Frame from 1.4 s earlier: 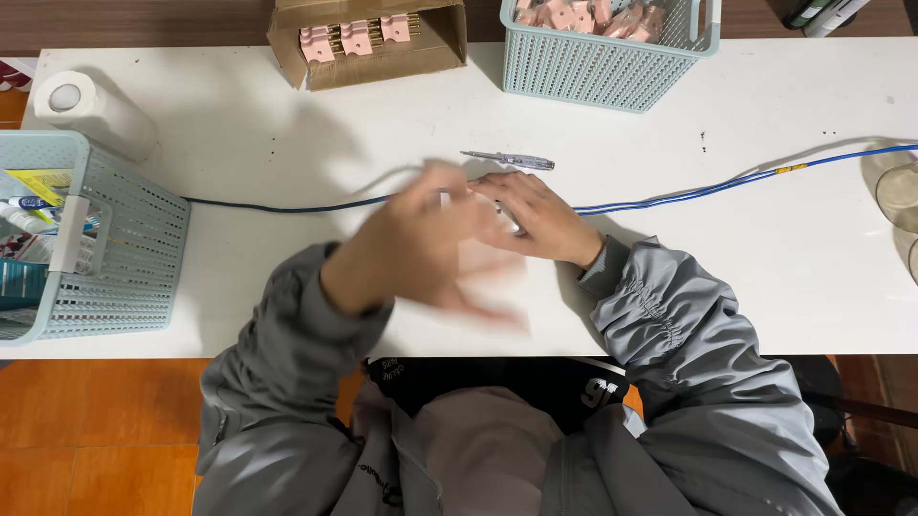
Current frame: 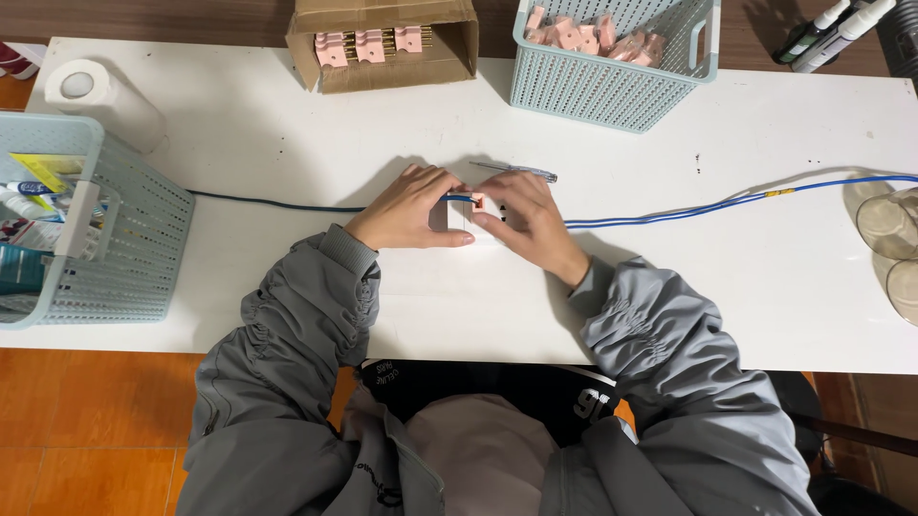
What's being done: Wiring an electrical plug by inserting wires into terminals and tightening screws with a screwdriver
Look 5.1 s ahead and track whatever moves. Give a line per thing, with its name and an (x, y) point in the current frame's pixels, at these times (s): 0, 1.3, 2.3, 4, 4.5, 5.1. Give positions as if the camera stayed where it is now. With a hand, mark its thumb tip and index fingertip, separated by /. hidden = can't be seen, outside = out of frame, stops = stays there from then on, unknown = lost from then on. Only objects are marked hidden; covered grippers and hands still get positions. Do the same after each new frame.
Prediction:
white socket box: (482, 216) (489, 219) (502, 222) (487, 232) stops
two-pin plug on blue cable: (478, 202) (509, 204) (506, 223) stops
left hand: (468, 242)/(463, 193) (471, 247)/(463, 198) (490, 247)/(475, 201) (476, 260)/(457, 213) (467, 258)/(457, 210) (471, 267)/(459, 213)
right hand: (474, 220)/(475, 189) (499, 217)/(503, 195) unknown

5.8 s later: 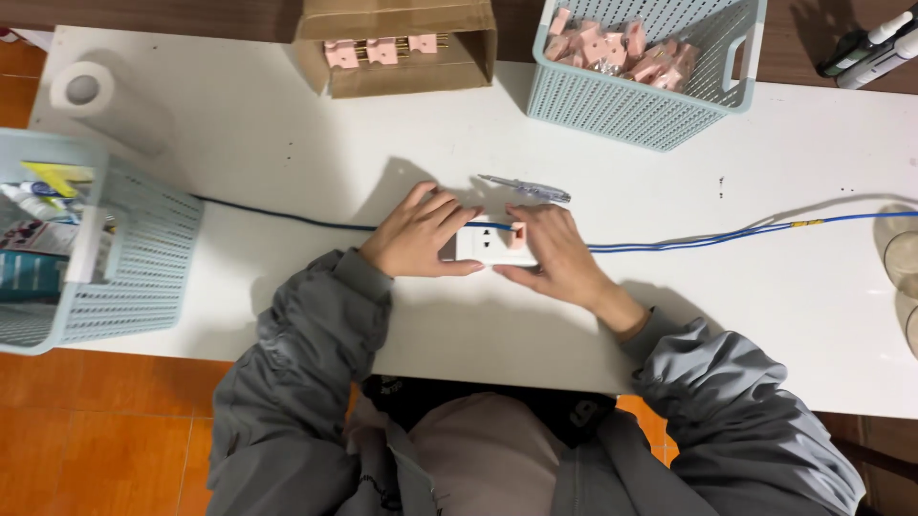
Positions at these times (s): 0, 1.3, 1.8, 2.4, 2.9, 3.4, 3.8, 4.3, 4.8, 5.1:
right hand: (500, 269)/(511, 209) (506, 256)/(511, 219) (508, 257)/(512, 220) (515, 247)/(519, 226) stops

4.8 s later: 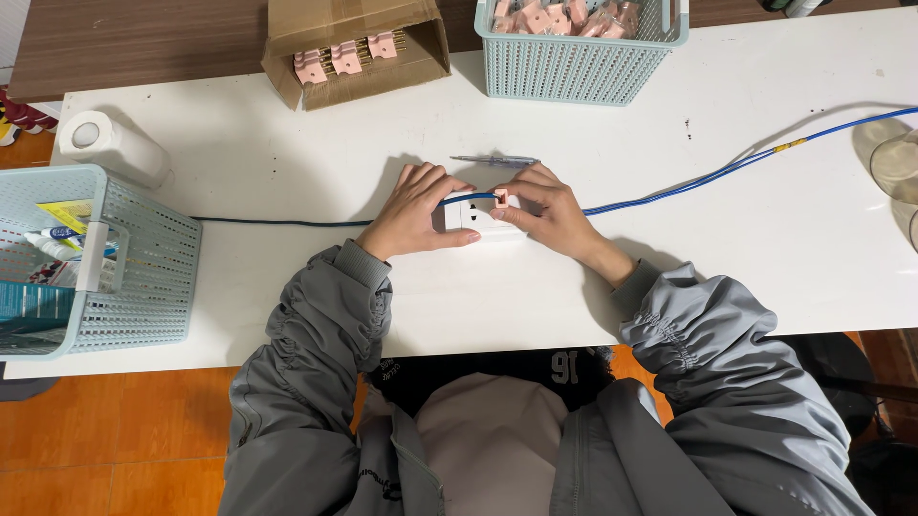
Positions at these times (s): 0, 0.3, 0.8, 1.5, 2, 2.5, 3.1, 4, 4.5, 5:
white socket box: (482, 215) (482, 216) (481, 214) (477, 216) (473, 222) (470, 220) (471, 217) (530, 114) (537, 109) (537, 109)
two-pin plug on blue cable: (501, 199) (502, 201) (501, 198) (504, 192) (505, 194) (509, 191) (447, 140) (441, 135) (446, 143) (452, 147)
clear-handled tester screwdriver: (498, 159) (498, 159) (498, 159) (498, 159) (498, 159) (498, 159) (498, 159) (498, 159) (498, 159) (533, 130)
left hand: (476, 242)/(467, 195) (476, 241)/(467, 194) (477, 241)/(468, 194) (476, 242)/(465, 192) (478, 241)/(465, 193) (479, 241)/(465, 187) (389, 152)/(402, 160) (378, 146)/(397, 157) (384, 150)/(400, 161) (396, 153)/(410, 168)
right hand: (493, 212)/(492, 196) (495, 212)/(494, 196) (494, 211)/(494, 195) (497, 204)/(497, 193) (494, 206)/(495, 193) (498, 202)/(498, 181) (495, 244)/(492, 184) (543, 141)/(549, 99) (526, 155)/(528, 122) (528, 150)/(525, 142)

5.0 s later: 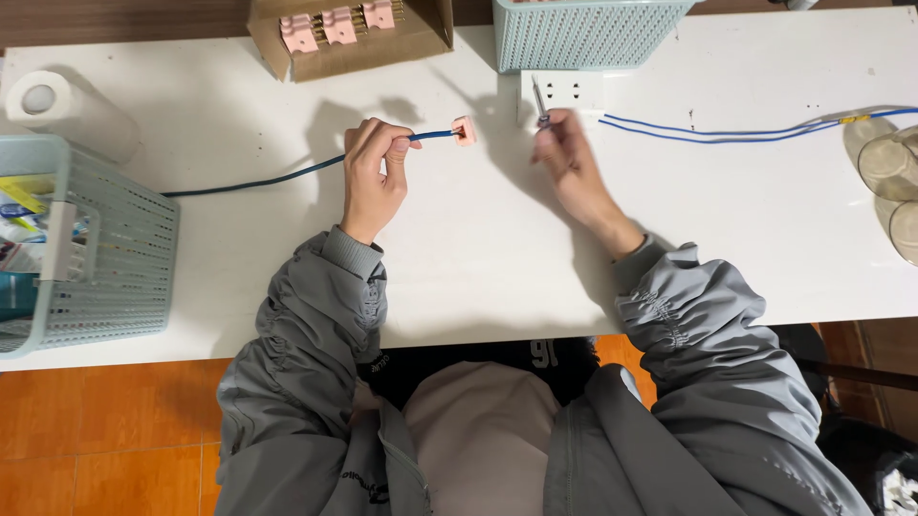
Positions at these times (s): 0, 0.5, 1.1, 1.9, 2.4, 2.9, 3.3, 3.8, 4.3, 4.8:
two-pin plug on blue cable: (463, 130) (496, 165) (472, 186) (488, 193) stops
clear-handled tester screwdriver: (544, 115) (540, 140) (486, 196) (575, 125) (521, 161) (512, 164) (508, 170) (498, 174) (502, 165) (501, 175)
left hand: (404, 136)/(417, 152) (447, 162)/(433, 169) (465, 193)/(462, 175) (488, 205)/(485, 187) (487, 203)/(478, 190) (489, 204)/(479, 187) (487, 205)/(477, 190) stops
right hand: (539, 136)/(535, 128) (499, 152)/(503, 162) (484, 191)/(483, 176) (554, 129)/(568, 121) (514, 169)/(526, 141) (498, 178)/(522, 151) (496, 179)/(516, 153) (500, 172)/(489, 146) (501, 173)/(493, 142) (494, 179)/(488, 152)

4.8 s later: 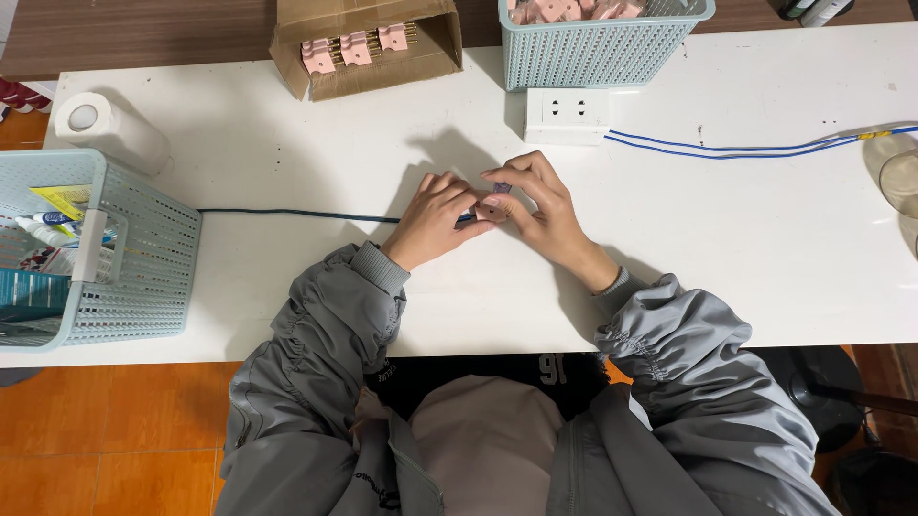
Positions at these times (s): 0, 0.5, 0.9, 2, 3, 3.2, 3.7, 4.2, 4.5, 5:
clear-handled tester screwdriver: (501, 191) (505, 186) (504, 188) (502, 190) (503, 186) (501, 190) (501, 193) (500, 190) (521, 176) (570, 172)
left hand: (491, 225)/(477, 207) (496, 228)/(480, 211) (493, 229)/(480, 209) (493, 229)/(480, 212) (490, 226)/(481, 212) (490, 227)/(485, 209) (491, 226)/(484, 209) (491, 227)/(484, 210) (494, 225)/(483, 210) (476, 197)/(493, 182)
right hand: (494, 195)/(488, 168) (503, 190)/(491, 162) (496, 194)/(490, 163) (497, 197)/(487, 166) (502, 192)/(494, 158) (494, 196)/(489, 160) (492, 198)/(488, 165) (491, 198)/(488, 164) (526, 176)/(525, 136) (548, 177)/(551, 133)

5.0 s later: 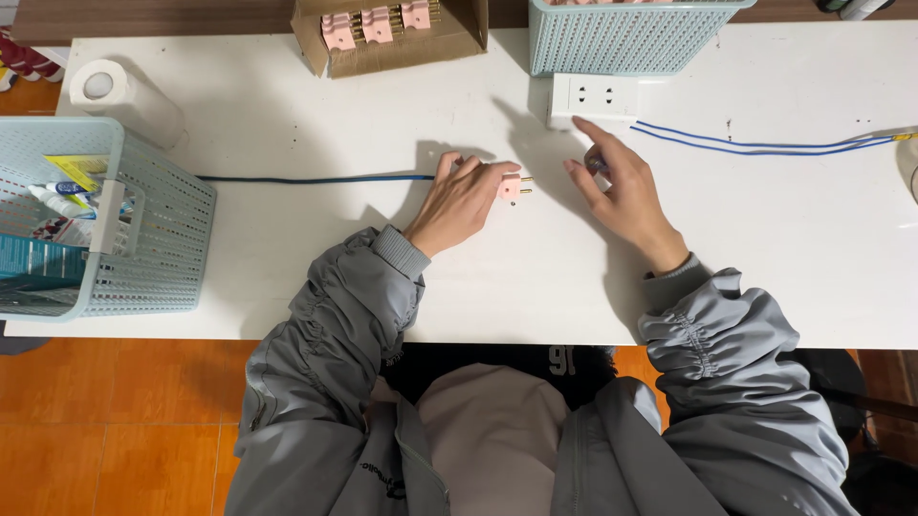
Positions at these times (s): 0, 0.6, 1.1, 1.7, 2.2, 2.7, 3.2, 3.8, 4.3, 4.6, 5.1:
two-pin plug on blue cable: (511, 186) (481, 157) (478, 152) (500, 197) (506, 200) stops
clear-handled tester screwdriver: (595, 162) (563, 213) (544, 196) (548, 201) (556, 202) (590, 175) (570, 140) (569, 148) (541, 187) stops
pink plug casing half: (511, 186) (478, 157) (474, 152) (500, 197) (506, 200) (536, 166) (533, 166) (533, 166) (533, 166) (533, 166) hidden
pink plug casing half: hidden hidden hidden hidden hidden (504, 203) (475, 158) stops
small dark screw: (512, 204) (512, 204) (492, 172) stops
left hand: (495, 184)/(514, 169) (458, 145)/(473, 132) (455, 141)/(470, 129) (491, 186)/(494, 174) (500, 216)/(504, 180) (513, 209)/(511, 193) (482, 172)/(477, 153) (498, 207)/(497, 188) (500, 212)/(495, 205) stops
right hand: (572, 166)/(579, 121) (523, 212)/(512, 206) (521, 193)/(498, 179) (503, 214)/(508, 185) (514, 216)/(517, 189) (545, 176)/(552, 158) (567, 146)/(559, 122) (556, 157)/(549, 134) (513, 197)/(517, 191) stops

